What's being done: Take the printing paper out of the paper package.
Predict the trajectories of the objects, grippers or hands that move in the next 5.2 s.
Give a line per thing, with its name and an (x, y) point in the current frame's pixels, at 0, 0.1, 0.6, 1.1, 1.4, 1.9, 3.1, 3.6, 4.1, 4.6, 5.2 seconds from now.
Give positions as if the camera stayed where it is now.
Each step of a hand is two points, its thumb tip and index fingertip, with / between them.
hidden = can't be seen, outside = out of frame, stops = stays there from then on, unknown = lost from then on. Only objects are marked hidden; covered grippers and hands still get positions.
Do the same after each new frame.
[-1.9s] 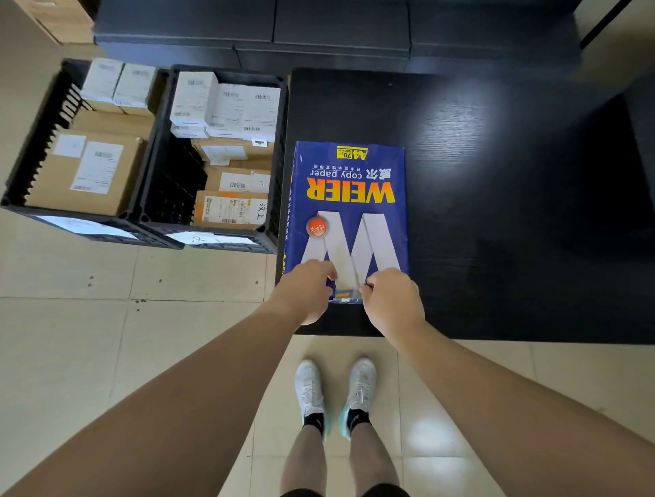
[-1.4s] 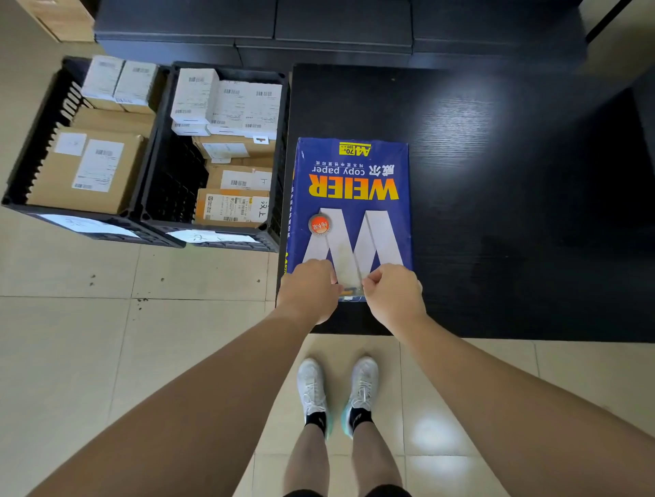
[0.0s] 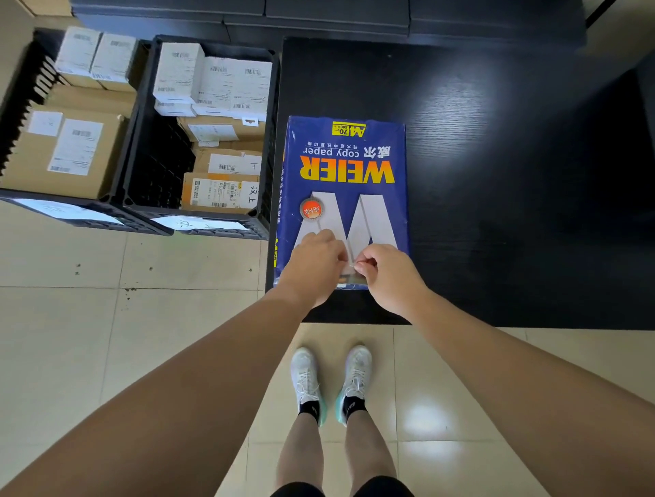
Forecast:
white printing paper sheets: hidden hidden hidden hidden hidden hidden (367, 280) (367, 279) (367, 280) (367, 281) (365, 294)
left hand: (341, 255)/(343, 260) (340, 259)/(342, 264) (349, 282)/(350, 274) (343, 281)/(343, 287) (338, 298)/(339, 302) (334, 311)/(329, 308) (356, 264)/(352, 268) (357, 264)/(352, 268) (356, 263)/(353, 269) (356, 263)/(352, 269) (354, 275)/(353, 272)
right hand: (361, 263)/(358, 266) (360, 266)/(357, 269) (362, 269)/(361, 272) (362, 282)/(362, 285) (361, 304)/(360, 306) (357, 315)/(360, 313) (409, 284)/(404, 284) (407, 280)/(404, 286) (403, 282)/(400, 288) (403, 284)/(401, 289) (403, 290)/(406, 296)

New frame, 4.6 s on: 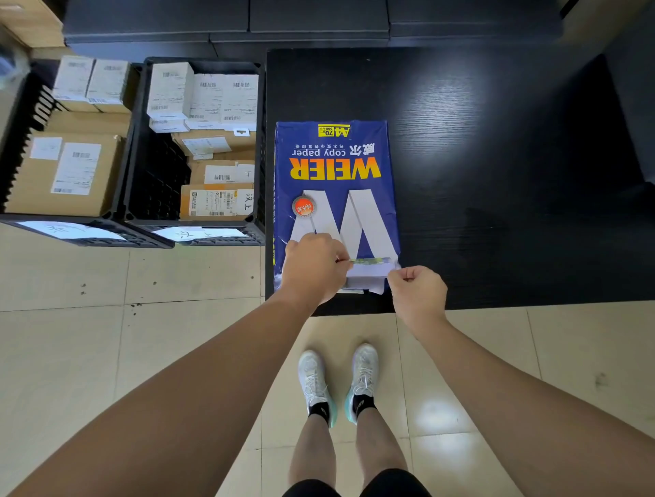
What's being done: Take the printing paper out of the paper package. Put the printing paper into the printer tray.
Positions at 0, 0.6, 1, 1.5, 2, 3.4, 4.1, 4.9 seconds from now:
white printing paper sheets: (361, 272) (360, 284) (354, 294) (344, 303) (344, 308) (378, 468) outside hidden
left hand: (348, 254)/(346, 260) (348, 266)/(347, 264) (337, 272)/(329, 254) (296, 313)/(293, 326) (310, 312)/(310, 320) outside outside outside
right hand: (396, 271)/(394, 277) (396, 278)/(399, 284) (399, 297)/(397, 302) (394, 302)/(391, 307) (385, 305)/(379, 308) outside outside outside

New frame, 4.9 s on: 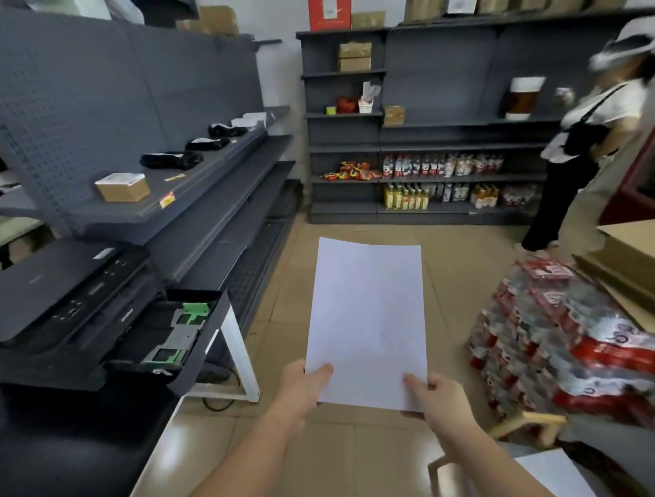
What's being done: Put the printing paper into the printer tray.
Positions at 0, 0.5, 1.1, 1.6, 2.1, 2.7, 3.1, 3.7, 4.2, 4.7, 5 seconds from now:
white printing paper sheets: (368, 323) (360, 248) (244, 244) (170, 291) (188, 315) (171, 321) (169, 326) (167, 332) (167, 328) (168, 329) (169, 334)
left hand: (330, 366)/(332, 370) (337, 278)/(340, 280) (236, 273)/(237, 276) (185, 310)/(187, 314) (202, 334)/(207, 333) (179, 337)/(181, 338) (171, 342)/(172, 342) (168, 348)/(170, 353) (167, 349)/(161, 355) (166, 345)/(155, 349) (174, 346)/(165, 351)
right hand: (406, 379)/(403, 389) (392, 281)/(391, 289) (276, 255)/(278, 261) (210, 277)/(214, 282) (220, 298)/(227, 300) (201, 300)/(205, 305) (192, 308)/(196, 311) (191, 313)/(199, 315) (196, 308)/(201, 311) (194, 306)/(188, 294) (196, 312)/(186, 297)

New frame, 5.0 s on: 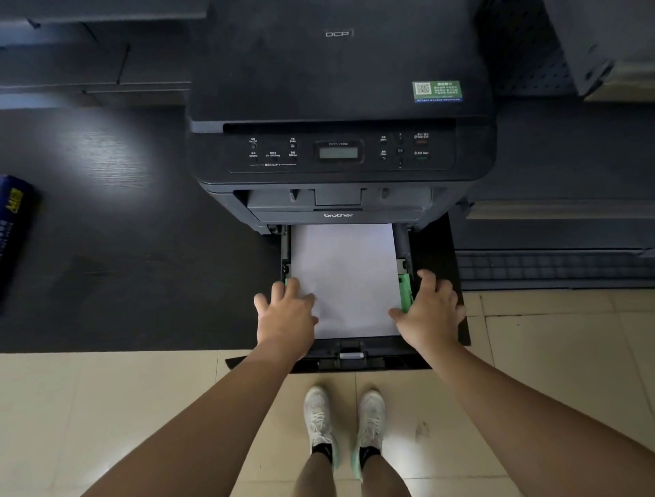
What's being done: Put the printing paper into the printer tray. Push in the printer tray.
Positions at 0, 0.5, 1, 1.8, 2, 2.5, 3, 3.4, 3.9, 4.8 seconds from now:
black printer paper tray: (347, 299) (347, 299) (347, 299) (347, 299) (347, 299) (347, 299) (347, 299) (347, 299) (349, 301) (341, 242)
left hand: (314, 312)/(311, 295) (303, 317)/(302, 288) (288, 310)/(283, 308) (284, 311)/(289, 313) (282, 312)/(289, 315) (284, 313)/(291, 321) (284, 312)/(290, 317) (286, 311)/(277, 308) (271, 392)/(234, 354) (270, 249)/(254, 243)
right hand: (393, 309)/(423, 272) (393, 305)/(424, 273) (406, 304)/(412, 310) (407, 304)/(411, 318) (410, 304)/(413, 317) (407, 304)/(411, 316) (407, 304)/(411, 316) (419, 299)/(430, 312) (432, 386)/(453, 343) (414, 241)/(422, 240)

